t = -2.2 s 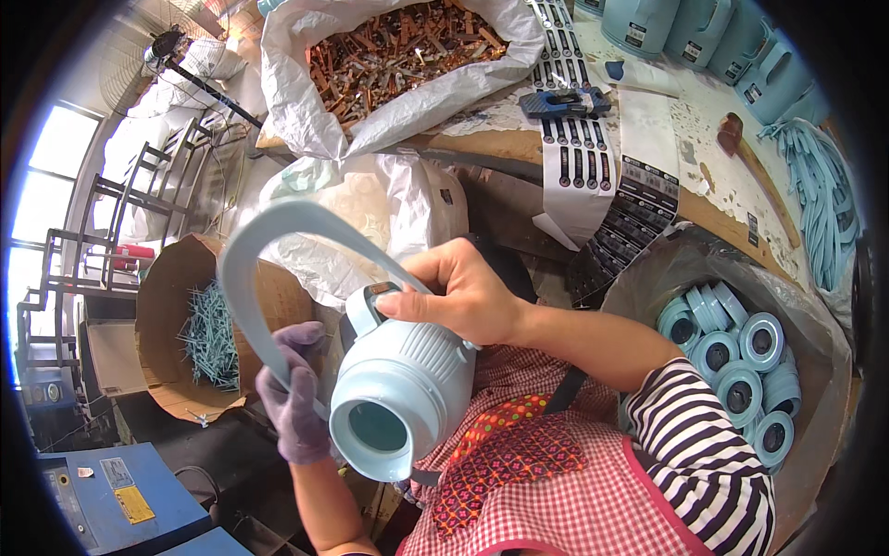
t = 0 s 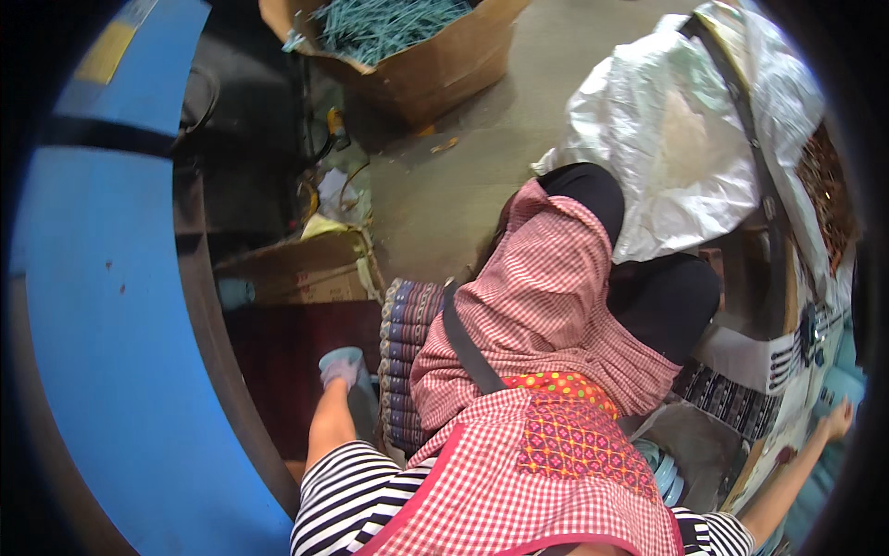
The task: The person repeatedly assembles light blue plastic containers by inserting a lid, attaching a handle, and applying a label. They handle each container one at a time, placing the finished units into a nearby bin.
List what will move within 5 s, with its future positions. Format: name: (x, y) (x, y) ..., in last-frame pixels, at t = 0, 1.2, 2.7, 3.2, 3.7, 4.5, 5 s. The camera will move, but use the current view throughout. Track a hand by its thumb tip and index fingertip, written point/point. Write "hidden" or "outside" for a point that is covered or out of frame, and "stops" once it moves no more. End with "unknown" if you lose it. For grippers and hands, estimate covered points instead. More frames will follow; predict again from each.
light blue thermos shell: (356, 396) (430, 76) (783, 370) (650, 322) (685, 314) (676, 306) (662, 307)
copper-colored trim strip: hidden hidden hidden hidden (828, 238) (658, 331) (625, 340)
left hand: (356, 362)/(348, 360) (253, 27)/(254, 13) (735, 440)/(776, 396) (593, 320)/(627, 272) (643, 351)/(659, 314) (631, 347)/(654, 313) (590, 374)/(640, 308)

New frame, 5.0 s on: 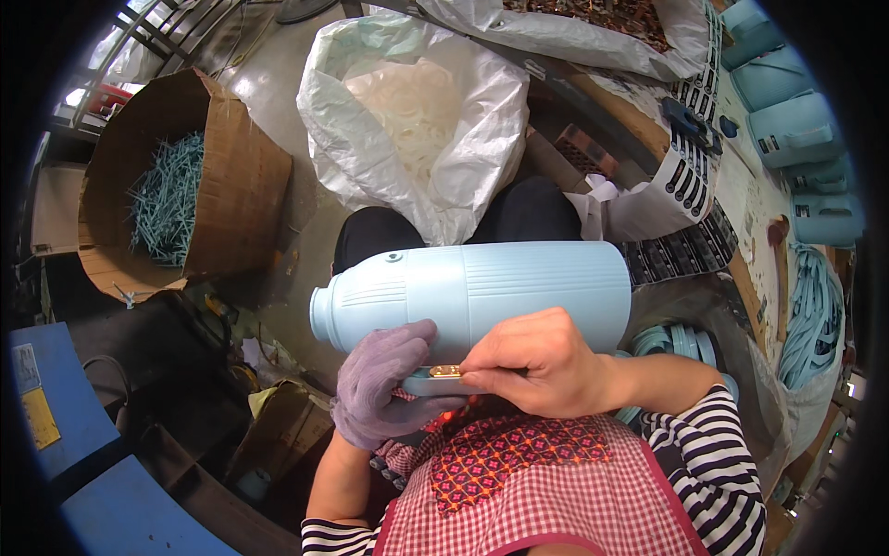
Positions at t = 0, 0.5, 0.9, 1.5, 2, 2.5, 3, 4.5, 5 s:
light blue thermos shell: (472, 299) (527, 350) (517, 335) (510, 337) (490, 343) (502, 345) (695, 267) (679, 261) (469, 284)
copper-colored trim strip: hidden hidden hidden (514, 155) (456, 279) (470, 277) (724, 206) (708, 201) hidden
red mallet with wooden handle: (781, 264) (781, 264) (781, 264) (781, 264) (781, 264) (781, 264) (781, 264) (744, 204) (770, 244)
left hand: (462, 401)/(426, 342) (441, 321)/(432, 297) (448, 290)/(443, 265) (450, 276)/(444, 245) (434, 253)/(448, 244) (457, 279)/(444, 266) (638, 156)/(631, 155) (610, 143)/(609, 147) (396, 143)/(352, 172)
right hand: (473, 381)/(468, 369) (644, 30)/(643, 34) (631, 24)/(632, 20) (494, 173)/(496, 160) (488, 285)/(489, 269) (479, 286)/(484, 274) (772, 229)/(779, 213) (729, 188)/(726, 163) (660, 159)/(667, 144)

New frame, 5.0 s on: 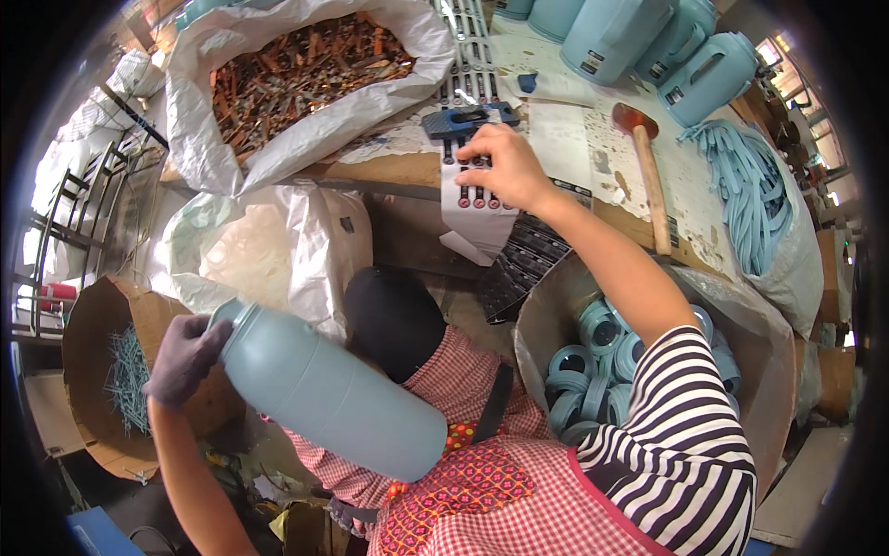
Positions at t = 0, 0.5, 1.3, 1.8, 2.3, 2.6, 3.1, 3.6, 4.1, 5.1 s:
light blue thermos shell: (333, 393) (339, 384) (322, 381) (324, 376) (333, 387) (345, 403) (344, 402) (317, 375) (326, 392) (353, 369)
narrow black brand label: (464, 188) (411, 253) (321, 376) (323, 377) (308, 380) (302, 388) (293, 399) hidden hidden hidden
white sticker border scrap: hidden hidden hidden hidden (340, 322) (343, 336) (484, 74) outside hidden hidden
left hand: (227, 325)/(216, 355) (243, 317)/(241, 313) (281, 363)/(262, 330) (300, 375)/(261, 335) (266, 294)/(258, 284) (319, 332)/(278, 280) (252, 309)/(235, 317) (222, 328)/(234, 336) (231, 325)/(243, 323) (263, 275)/(277, 276)
right hand: (461, 177)/(463, 156) (401, 301)/(410, 296) (332, 370)/(336, 365) (342, 360)/(353, 353) (355, 319)/(343, 318) (351, 349)/(343, 340) (485, 77)/(488, 74) outside (558, 92)/(560, 100) (551, 169)/(559, 162)

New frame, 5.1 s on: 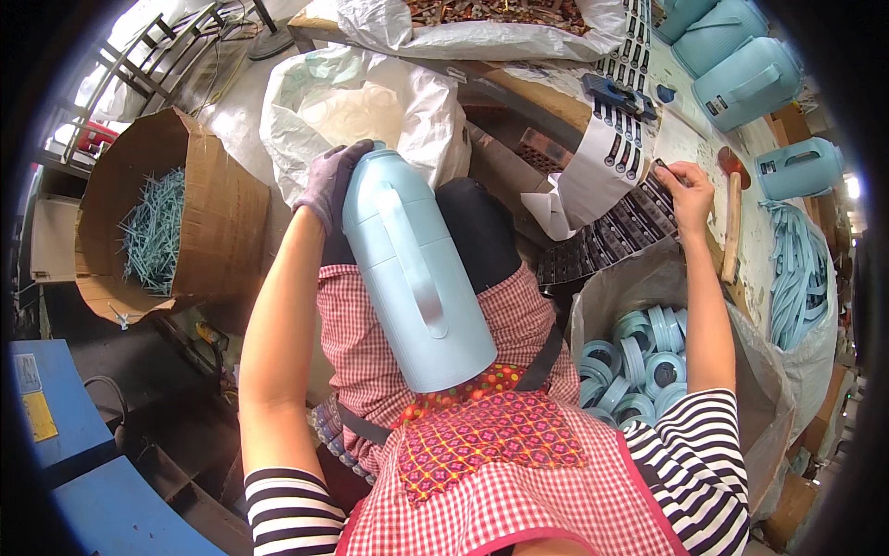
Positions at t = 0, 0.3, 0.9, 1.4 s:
light blue thermos shell: (414, 271) (414, 277) (407, 273) (371, 287)
black barcode label: (663, 172) (527, 303) (450, 365) (422, 384)
left hand: (366, 143)/(375, 153) (364, 145)/(369, 153) (359, 155)/(370, 156) (299, 153)/(322, 165)
right hand: (659, 169)/(666, 166) (539, 295)/(544, 288) (441, 358)/(455, 345) (559, 295)/(574, 280)

